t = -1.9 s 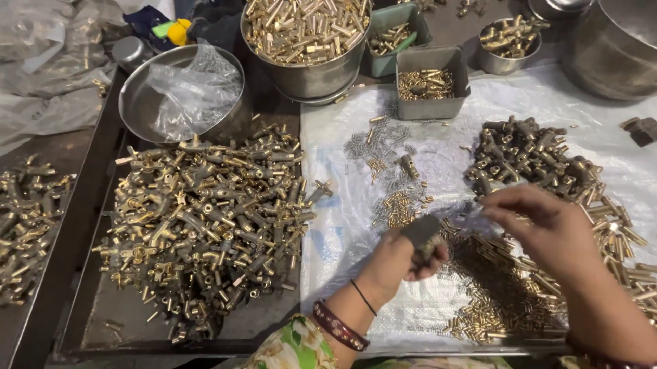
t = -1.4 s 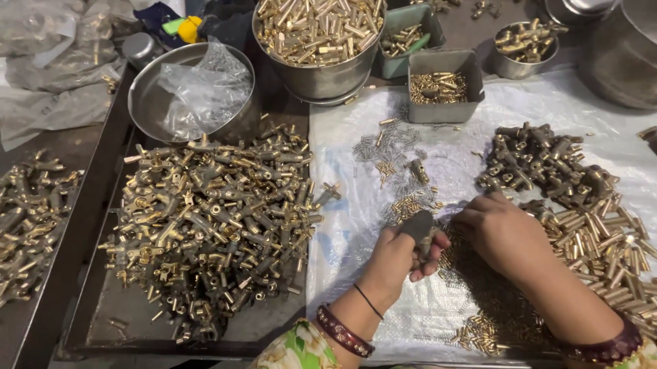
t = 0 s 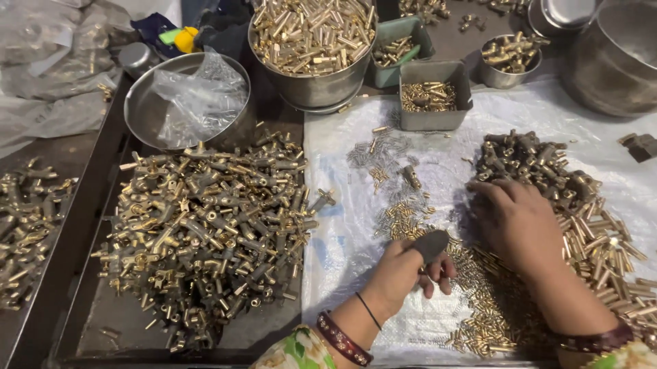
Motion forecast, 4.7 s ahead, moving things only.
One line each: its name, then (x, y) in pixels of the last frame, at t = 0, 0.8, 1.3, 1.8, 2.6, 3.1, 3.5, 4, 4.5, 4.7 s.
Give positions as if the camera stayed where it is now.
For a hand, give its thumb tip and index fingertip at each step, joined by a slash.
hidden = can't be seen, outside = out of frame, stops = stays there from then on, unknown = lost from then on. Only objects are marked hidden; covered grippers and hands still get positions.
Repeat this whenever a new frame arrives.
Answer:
bunch of brass valve bodies: (431, 266) (417, 241) (422, 242) (421, 242) (442, 267) (436, 254) (436, 255) (440, 253) (442, 255) (444, 265)
short brass spindle: hidden hidden hidden hidden hidden hidden hidden hidden (516, 218) (458, 256)
left hand: (436, 247)/(440, 267) (427, 252)/(439, 236) (428, 259)/(442, 239) (426, 259)/(442, 240) (446, 282)/(448, 261) (442, 272)/(459, 249) (452, 264)/(451, 255) (447, 275)/(458, 254) (442, 277)/(458, 255) (446, 282)/(449, 270)
right hand: (477, 209)/(479, 186) (473, 258)/(467, 240) (480, 279)/(482, 260) (460, 262)/(456, 244) (462, 275)/(456, 260) (525, 264)/(520, 236) (512, 256)/(516, 239) (478, 257)/(475, 246) (516, 232)/(505, 209) (481, 250)/(472, 239)

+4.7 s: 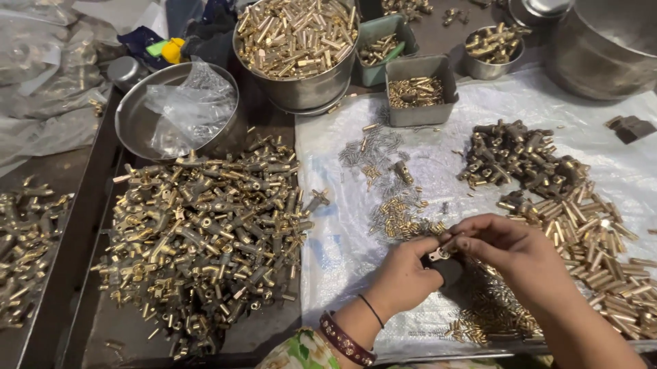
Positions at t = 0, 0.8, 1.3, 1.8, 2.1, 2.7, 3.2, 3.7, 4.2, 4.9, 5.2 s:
bunch of brass valve bodies: (437, 255) (435, 278) (423, 262) (423, 263) (425, 267) (430, 254) (465, 294) (435, 255) (431, 251) (433, 247) (434, 243)
left hand: (440, 271)/(442, 260) (454, 268)/(457, 273) (430, 231)/(447, 258) (418, 228)/(435, 247) (423, 241)/(439, 248) (439, 251)/(452, 247) (460, 305)/(475, 292) (448, 279)/(449, 269) (443, 266)/(450, 251) (449, 259)/(456, 242) (447, 259)/(453, 242)
right hand: (471, 238)/(462, 228) (464, 255)/(452, 242) (475, 239)/(473, 227) (446, 257)/(442, 243) (445, 261)/(447, 249) (501, 214)/(506, 197) (421, 213)/(417, 207) (438, 223)/(433, 207) (449, 251)/(448, 243) (511, 206)/(519, 194) (480, 229)/(475, 212)

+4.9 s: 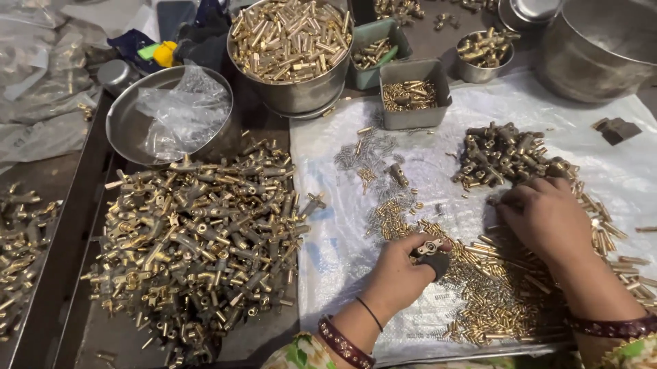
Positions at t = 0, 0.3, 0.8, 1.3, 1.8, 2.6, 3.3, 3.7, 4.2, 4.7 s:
bunch of brass valve bodies: (428, 249) (429, 246) (428, 244) (438, 252) (427, 281) (417, 261) stops
left hand: (444, 262)/(450, 244) (442, 261)/(448, 244) (441, 260)/(443, 244) (446, 267)/(445, 251) (441, 257)/(453, 262) (425, 235)/(436, 243) (417, 228)/(427, 244) (409, 223)/(421, 243) (412, 224)/(425, 242) (409, 229)/(426, 241)
right hand: (504, 208)/(511, 196) (474, 231)/(469, 215) (460, 244)/(449, 232) (467, 238)/(460, 223) (461, 261)/(451, 235) (473, 252)/(460, 235) (438, 253)/(439, 238) stops

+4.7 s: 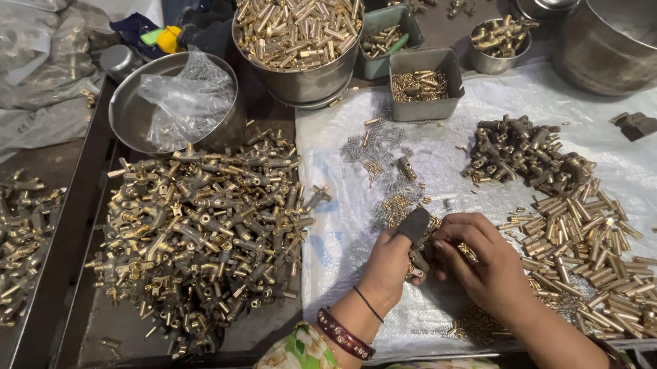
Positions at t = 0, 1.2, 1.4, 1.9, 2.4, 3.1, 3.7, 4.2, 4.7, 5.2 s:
bunch of brass valve bodies: (419, 260) (419, 260) (420, 260) (419, 263) (429, 272) (430, 280) (431, 269) (428, 249) (401, 237) (408, 229)
dark brass valve body: hidden hidden hidden hidden hidden hidden (509, 166) (484, 186) hidden hidden
left hand: (414, 225)/(432, 237) (416, 223)/(433, 238) (415, 226)/(431, 239) (425, 226)/(433, 240) (431, 230)/(457, 228) (435, 229)/(470, 237) (439, 236)/(458, 258) (448, 253)/(447, 226) (395, 215)/(399, 194) (420, 227)/(425, 218)
right hand: (442, 248)/(443, 235) (444, 247)/(443, 235) (443, 248)/(442, 236) (444, 256)/(444, 241) (444, 252)/(441, 246) (447, 255)/(445, 259) (502, 178)/(505, 157) (480, 199)/(486, 181) (429, 235)/(420, 219) (454, 230)/(452, 212)

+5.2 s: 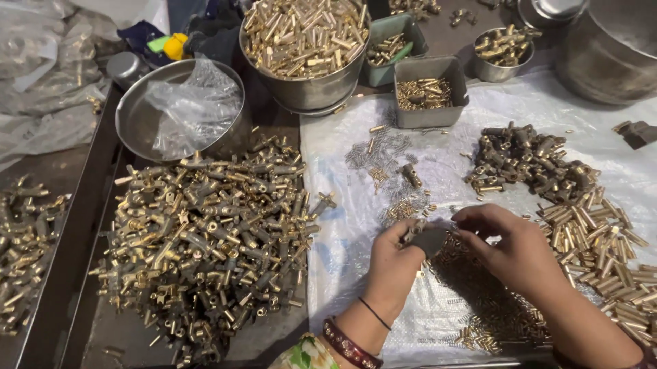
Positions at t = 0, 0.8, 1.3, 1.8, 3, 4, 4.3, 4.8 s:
bunch of brass valve bodies: (415, 236) (444, 256) (446, 255) (443, 264) (444, 254) (449, 265) (452, 270) (445, 269)
left hand: (427, 234)/(432, 225) (457, 270)/(451, 246) (453, 273)/(458, 251) (455, 272)/(458, 249) (460, 271)/(462, 252) (460, 279)/(466, 260) (467, 285)/(464, 273) (458, 283)/(461, 272)
right hand: (461, 238)/(459, 219) (483, 251)/(478, 236) (482, 255)/(477, 240) (473, 259)/(469, 245) (511, 230)/(509, 221) (489, 256)/(481, 245) (483, 258)/(468, 248) (468, 260)/(456, 253)

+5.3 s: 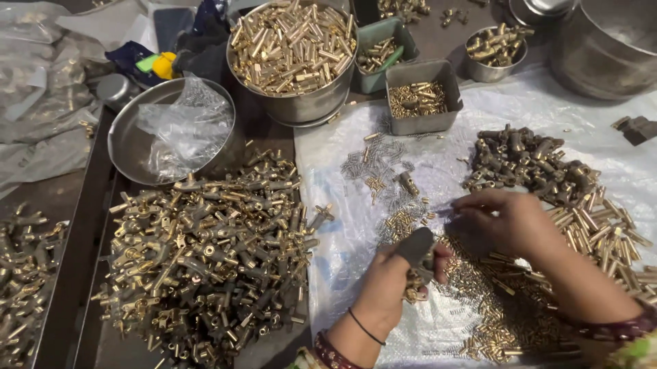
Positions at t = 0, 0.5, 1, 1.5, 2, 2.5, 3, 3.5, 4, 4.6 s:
bunch of brass valve bodies: (419, 277) (401, 262) (405, 270) (404, 273) (433, 280) (403, 263) (407, 278) (290, 243) hidden hidden
dark brass valve body: hidden hidden hidden hidden hidden hidden hidden (535, 186) (542, 176) (417, 256)
left hand: (425, 243)/(447, 259) (389, 218)/(417, 246) (406, 227)/(421, 253) (403, 231)/(421, 252) (446, 294)/(448, 274) (393, 220)/(415, 248) (405, 239)/(423, 253) (291, 242)/(293, 210) (315, 232)/(292, 186) (433, 268)/(431, 258)
right hand: (460, 221)/(453, 212) (434, 222)/(435, 212) (438, 223)/(440, 212) (437, 253)/(433, 242) (453, 216)/(449, 202) (445, 225)/(447, 216) (427, 264)/(429, 251) (533, 200)/(534, 188) (535, 193)/(539, 178) (426, 166)/(417, 155)

